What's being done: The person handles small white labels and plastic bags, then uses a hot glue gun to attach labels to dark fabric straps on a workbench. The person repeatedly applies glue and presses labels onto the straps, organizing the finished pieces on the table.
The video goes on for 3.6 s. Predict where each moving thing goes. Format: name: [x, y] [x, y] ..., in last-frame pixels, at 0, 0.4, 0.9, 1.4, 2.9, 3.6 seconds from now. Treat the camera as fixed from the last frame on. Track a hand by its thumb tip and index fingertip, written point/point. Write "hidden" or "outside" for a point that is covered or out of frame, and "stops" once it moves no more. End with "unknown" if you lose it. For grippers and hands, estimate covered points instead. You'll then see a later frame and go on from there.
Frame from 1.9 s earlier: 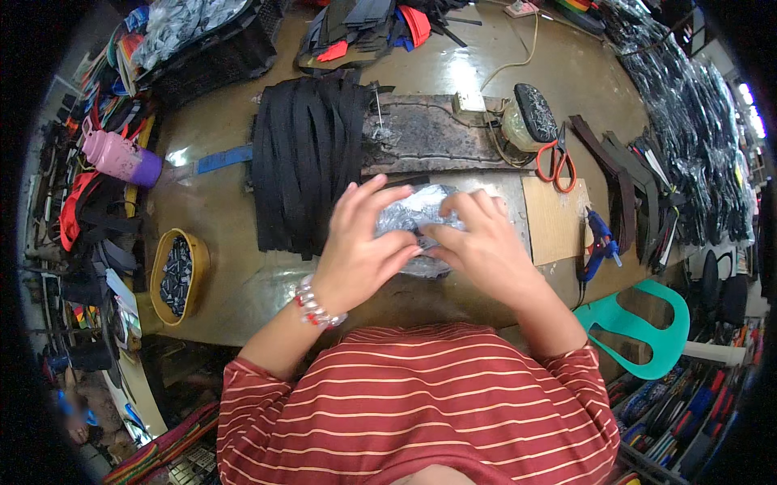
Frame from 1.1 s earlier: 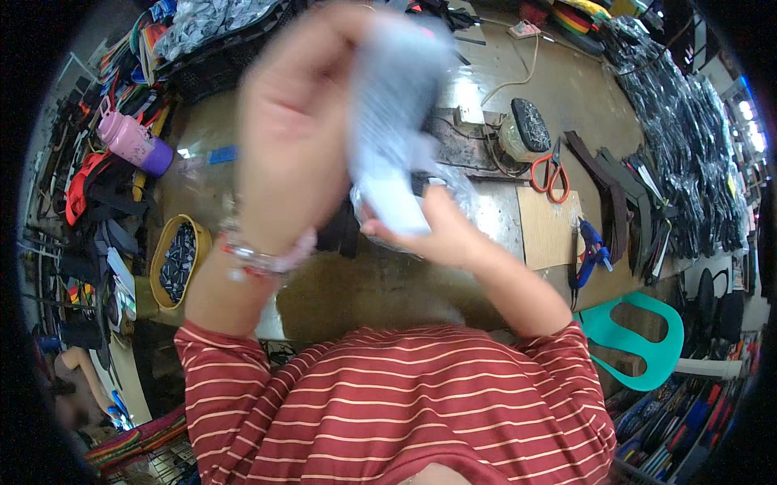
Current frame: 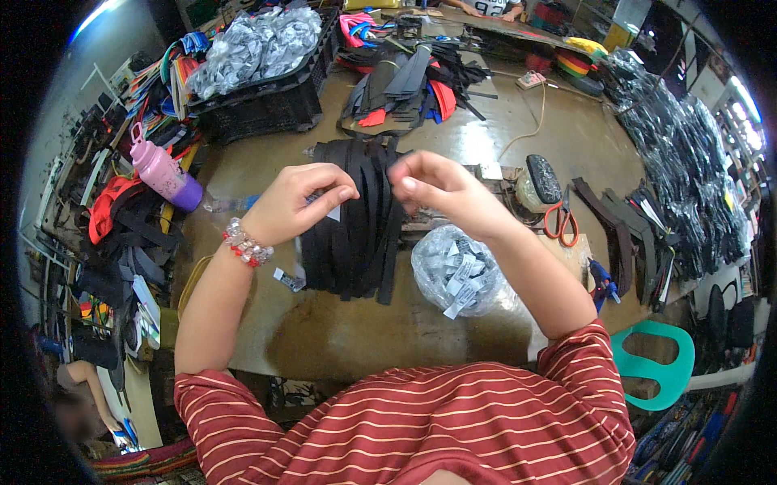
white printed label strip: [318, 216] [282, 196] [304, 173] [398, 162] [399, 177] [401, 180]
left hand: [355, 206]/[355, 199] [321, 169]/[322, 161] [261, 167]/[260, 162] [408, 155]/[401, 158] [395, 171]/[387, 171] [400, 172]/[394, 172]
right hand: [395, 190]/[389, 176] [371, 171]/[368, 167] [394, 179]/[403, 178] [420, 155]/[425, 160] [434, 179]/[441, 185] [429, 175]/[429, 181]

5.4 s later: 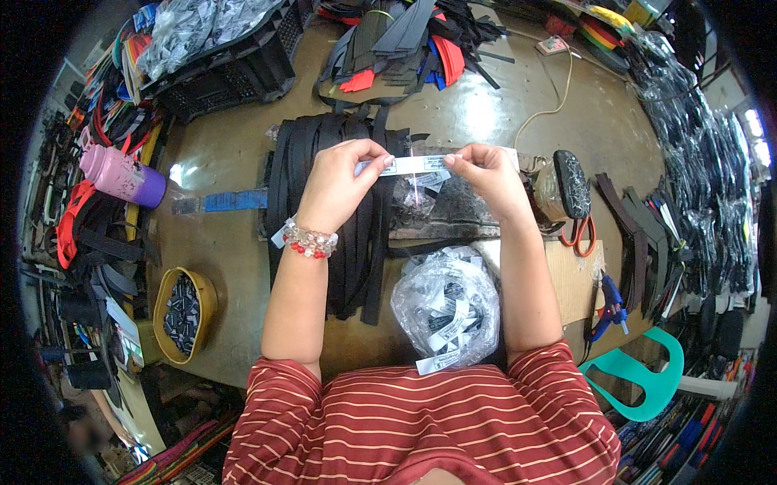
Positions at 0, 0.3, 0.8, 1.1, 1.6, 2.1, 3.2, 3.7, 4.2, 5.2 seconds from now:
white printed label strip: [403, 166] [390, 156] [405, 166] [397, 171] [408, 165] [405, 167] [401, 172] [411, 165] [401, 165] [427, 166]
left hand: [387, 162]/[381, 158] [376, 150]/[370, 150] [398, 158]/[391, 157] [388, 163]/[381, 160] [384, 162]/[378, 159] [401, 162]/[399, 159] [394, 165]/[386, 161] [391, 160]/[386, 158] [390, 158]/[386, 158] [405, 164]/[396, 149]
right hand: [443, 160]/[449, 168] [463, 141]/[459, 150] [428, 159]/[429, 166] [424, 162]/[426, 168] [446, 164]/[454, 174] [437, 150]/[433, 157] [420, 165]/[424, 173] [443, 162]/[447, 168] [427, 163]/[425, 169] [444, 156]/[451, 164]

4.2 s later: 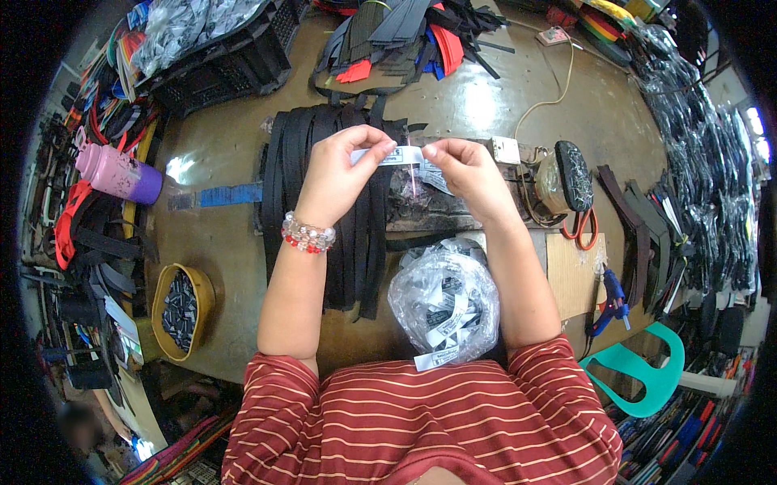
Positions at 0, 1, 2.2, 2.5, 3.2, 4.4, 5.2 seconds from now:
white printed label strip: [398, 155] [425, 156] hidden hidden hidden hidden hidden
bunch of cut white labels: [435, 178] [435, 178] [364, 244] [186, 275] [154, 392] hidden hidden
white printed label strip: hidden hidden hidden hidden hidden [185, 361] [445, 329]
left hand: [387, 149]/[383, 149] [403, 155]/[393, 139] [358, 263]/[367, 238] [254, 341]/[271, 332] [228, 374]/[228, 361] unknown
right hand: [425, 154]/[424, 160] [443, 146]/[450, 155] [386, 246]/[397, 229] [200, 283]/[197, 265] [208, 451]/[199, 454] [457, 288]/[461, 273] [428, 315]/[433, 286]

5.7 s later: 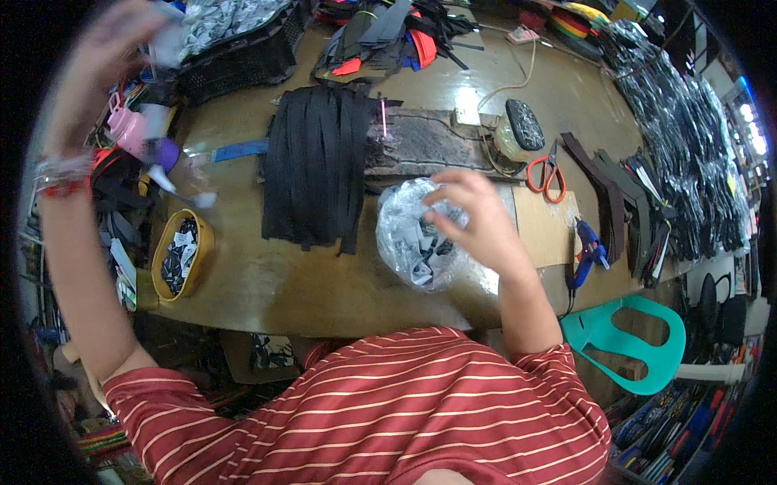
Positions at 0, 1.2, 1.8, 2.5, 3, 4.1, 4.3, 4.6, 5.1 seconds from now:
white printed label strip: [158, 133] [377, 117] [378, 120] [385, 121] [384, 122] [381, 119] [365, 120] [380, 122] [385, 121]
bunch of cut white labels: hidden hidden hidden hidden hidden [409, 129] [403, 127] [395, 109] [395, 109]
left hand: [194, 38]/[196, 38] [372, 109]/[366, 115] [370, 111]/[363, 115] [383, 111]/[378, 113] [364, 116]/[359, 116] [363, 115]/[359, 115] [363, 114]/[359, 114] [372, 117]/[369, 117] [382, 116]/[377, 118]
right hand: [432, 213]/[431, 196] [392, 113]/[396, 117] [404, 111]/[401, 121] [403, 107]/[399, 125] [411, 126]/[420, 133] [417, 114]/[423, 122] [412, 127]/[425, 126] [394, 120]/[395, 126] [397, 119]/[405, 127]

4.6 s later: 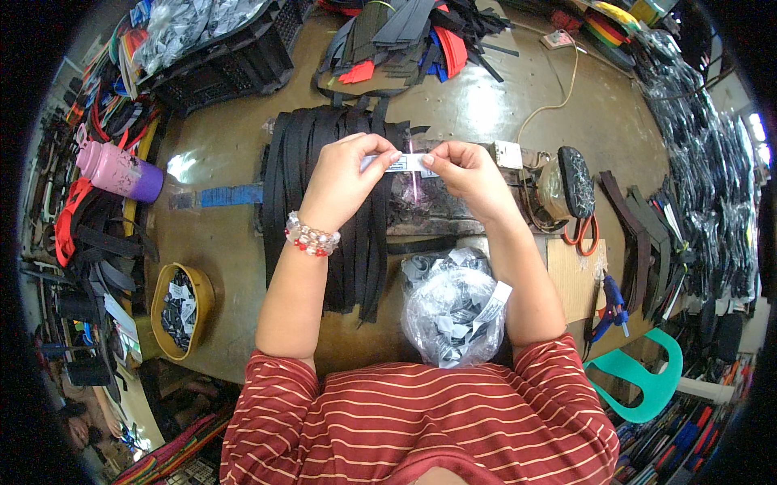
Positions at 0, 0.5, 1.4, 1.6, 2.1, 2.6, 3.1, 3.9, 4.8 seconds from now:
white printed label strip: [403, 162] [411, 165] [390, 162] [405, 159] [429, 158] hidden hidden hidden hidden
bunch of cut white labels: [430, 173] [430, 173] [430, 173] [430, 173] [430, 173] [437, 169] [439, 167] [424, 165] [212, 333]
left hand: [394, 159]/[389, 155] [408, 161]/[401, 159] [390, 157]/[379, 153] [401, 154]/[397, 152] [402, 158]/[398, 140] [387, 153]/[397, 148] [372, 249]/[385, 265] [380, 305]/[392, 314] [217, 313]/[235, 318]
right hand: [421, 161]/[422, 166] [427, 164]/[435, 172] [421, 160]/[424, 165] [437, 153]/[437, 163] [444, 157]/[450, 165] [446, 173]/[452, 161] [452, 164]/[458, 156] [438, 163]/[442, 151] [254, 342]/[233, 324]

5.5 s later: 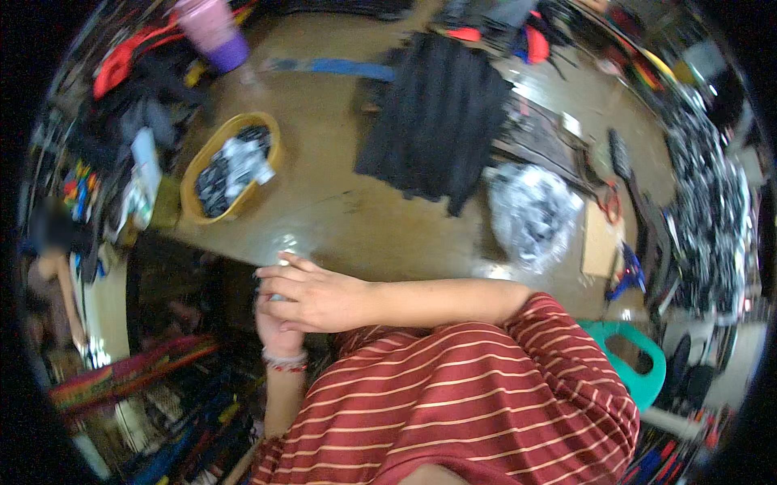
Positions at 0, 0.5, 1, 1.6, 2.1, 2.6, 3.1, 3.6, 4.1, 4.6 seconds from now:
clear plastic bag of labels: [534, 215] [522, 216] [549, 220] [560, 214] [534, 206] [566, 198] [564, 197] [629, 196] [620, 253] [620, 253]
grey and white label strip: hidden hidden hidden hidden hidden hidden hidden [658, 170] [738, 267] hidden
left hand: [262, 285]/[266, 270] [278, 201]/[272, 181] [522, 198]/[559, 168] [558, 200]/[605, 172] [270, 166]/[262, 155] [335, 92]/[332, 71] [590, 204]/[586, 187] [665, 98]/[679, 93] [716, 211]/[723, 123] unknown
right hand: [287, 322]/[274, 306] [554, 241]/[555, 232] [597, 241]/[595, 223] [549, 207]/[543, 206] [551, 198]/[545, 185] [601, 161]/[600, 158] [570, 200]/[568, 188] [676, 157]/[662, 148] unknown

